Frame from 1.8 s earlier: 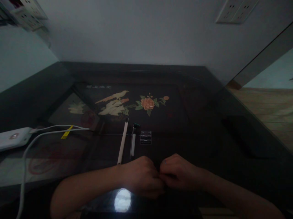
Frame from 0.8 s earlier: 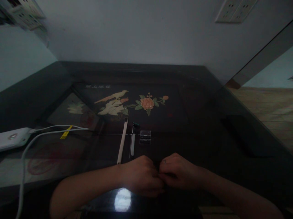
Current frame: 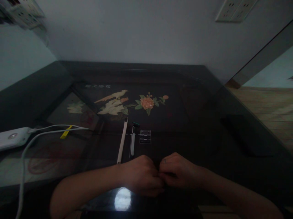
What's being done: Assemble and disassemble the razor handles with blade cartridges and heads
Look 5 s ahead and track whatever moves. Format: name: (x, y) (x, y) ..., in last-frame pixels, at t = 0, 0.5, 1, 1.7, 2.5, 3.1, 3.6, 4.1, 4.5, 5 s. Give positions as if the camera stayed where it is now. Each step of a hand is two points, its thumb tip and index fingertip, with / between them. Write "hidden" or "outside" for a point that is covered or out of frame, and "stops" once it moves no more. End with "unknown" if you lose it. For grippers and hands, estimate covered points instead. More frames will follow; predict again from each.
silver and grey razor handle: (133, 141) (133, 141) (133, 141) (133, 141) (133, 141) (133, 141) (133, 141) (133, 141) (142, 143) (148, 150)
green razor blade cartridge: (136, 124) (136, 124) (136, 124) (136, 124) (136, 124) (136, 124) (136, 124) (137, 125) (147, 119) (147, 126)
left hand: (160, 191)/(152, 187) (159, 190)/(152, 187) (159, 190)/(152, 187) (160, 190)/(152, 187) (160, 174)/(150, 179) (133, 127)/(130, 133) (134, 134)/(129, 138) (136, 136)/(130, 140) (147, 136)/(141, 141) (153, 146)/(147, 149)
right hand: (160, 176)/(165, 182) (159, 176)/(165, 181) (159, 175)/(165, 182) (159, 175)/(165, 182) (160, 151)/(164, 158) (159, 148)/(164, 157) (159, 146)/(163, 154) (154, 146)/(156, 154) (156, 144)/(154, 146) (151, 155)/(152, 145)

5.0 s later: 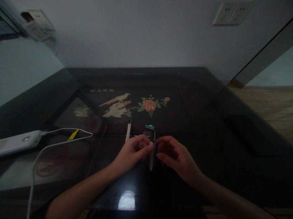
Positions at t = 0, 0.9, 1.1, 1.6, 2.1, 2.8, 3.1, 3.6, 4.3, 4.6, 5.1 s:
silver and grey razor handle: (152, 150) (156, 151) (159, 145) (161, 148) (163, 154) (166, 158) (166, 157) (166, 157) (166, 157) (166, 152) (168, 144)
green razor blade cartridge: (150, 127) (145, 135) (148, 132) (149, 139) (151, 148) (156, 155) (156, 155) (155, 154) (155, 154) (150, 147) (151, 141)
left hand: (156, 146)/(150, 150) (154, 150)/(150, 155) (154, 149)/(153, 139) (150, 148)/(153, 132) (154, 162)/(156, 140) (158, 169)/(160, 144) (158, 169)/(160, 145) (157, 167)/(159, 144) (157, 168)/(158, 145) (154, 160)/(153, 138) (153, 153)/(151, 134)
right hand: (155, 155)/(155, 145) (155, 160)/(153, 145) (157, 154)/(155, 139) (157, 155)/(158, 151) (163, 151)/(155, 161) (164, 157)/(161, 166) (165, 158)/(162, 167) (163, 156)/(163, 165) (162, 156)/(164, 166) (162, 152)/(162, 163) (163, 141)/(162, 140)

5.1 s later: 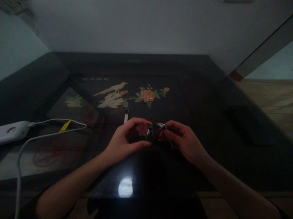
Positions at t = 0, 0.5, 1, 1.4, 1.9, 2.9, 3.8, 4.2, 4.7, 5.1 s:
silver and grey razor handle: (168, 134) (170, 133) (167, 135) (167, 133) (166, 128) stops
green razor blade cartridge: (149, 132) (151, 136) (153, 138) (156, 144) (163, 192) (163, 193) (137, 121) (141, 126) stops
white long-handled brush: (126, 118) (126, 118) (126, 118) (126, 118) (126, 118) (122, 130) (157, 130) (156, 132) (157, 135) (158, 137)
left hand: (152, 144)/(149, 124) (155, 145)/(153, 128) (156, 148)/(155, 130) (158, 155)/(159, 135) (162, 205)/(173, 184) (160, 205)/(175, 189) (138, 124)/(143, 114) (146, 134)/(145, 124) (145, 135)/(145, 120) (143, 141)/(141, 123)
right hand: (162, 131)/(161, 131) (166, 124)/(164, 116) (163, 124)/(161, 117) (165, 121)/(165, 115) (125, 128)/(132, 128) (119, 124)/(124, 127) (161, 138)/(151, 129) (159, 140)/(150, 131) (161, 141)/(152, 134) (162, 144)/(153, 136)

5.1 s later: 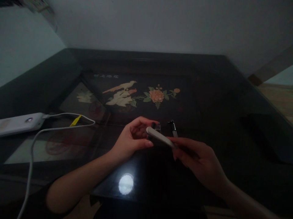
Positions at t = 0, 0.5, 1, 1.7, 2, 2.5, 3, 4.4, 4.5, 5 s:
green razor blade cartridge: (152, 130) (152, 131) (151, 136) (151, 136) (151, 137) (151, 139) (151, 138) (150, 134) (151, 137) (150, 134)
left hand: (154, 147)/(152, 126) (156, 149)/(153, 127) (155, 152)/(153, 130) (155, 151)/(152, 129) (156, 153)/(152, 132) (155, 156)/(151, 134) (156, 152)/(152, 132) (156, 150)/(153, 127) (156, 151)/(152, 130) (153, 145)/(152, 129)

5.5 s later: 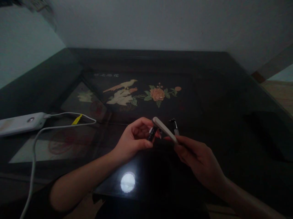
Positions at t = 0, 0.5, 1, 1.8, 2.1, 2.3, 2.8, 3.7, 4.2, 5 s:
white long-handled brush: (174, 139) (174, 141) (175, 139) (172, 147) (173, 147) (173, 145) (175, 139) (176, 139) (176, 138) (172, 150)
left hand: (155, 147)/(154, 128) (155, 147)/(154, 128) (157, 148)/(154, 129) (156, 149)/(154, 128) (154, 151)/(153, 129) (154, 150)/(154, 128) (155, 153)/(154, 130) (156, 151)/(154, 130) (157, 149)/(155, 128) (154, 149)/(154, 126)
right hand: (174, 145)/(163, 140) (173, 146)/(162, 143) (174, 146)/(163, 141) (173, 153)/(162, 149) (172, 153)/(162, 149) (173, 150)/(163, 147) (175, 146)/(165, 143) (176, 144)/(166, 141) (176, 144)/(167, 141) (173, 154)/(161, 150)

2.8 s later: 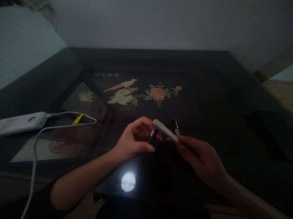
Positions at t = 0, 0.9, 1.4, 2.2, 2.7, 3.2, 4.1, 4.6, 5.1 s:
green razor blade cartridge: (153, 137) (153, 136) (154, 135) (154, 129) (153, 135) (162, 138) (170, 147) (170, 145) (172, 143)
white long-handled brush: (175, 139) (177, 138) (177, 137) (173, 149) (177, 137) (189, 138) (181, 190) (201, 188) (206, 179)
left hand: (156, 152)/(154, 129) (156, 151)/(155, 130) (157, 149)/(156, 127) (155, 149)/(155, 125) (155, 149)/(156, 126) (168, 152)/(165, 132) (174, 164)/(172, 144) (169, 139)/(164, 144) (165, 141)/(163, 143)
right hand: (176, 145)/(165, 142) (177, 144)/(167, 141) (177, 143)/(167, 140) (174, 154)/(162, 149) (177, 144)/(169, 142) (177, 147)/(174, 144) (178, 158)/(170, 154) (180, 147)/(176, 145) (177, 145)/(176, 143)

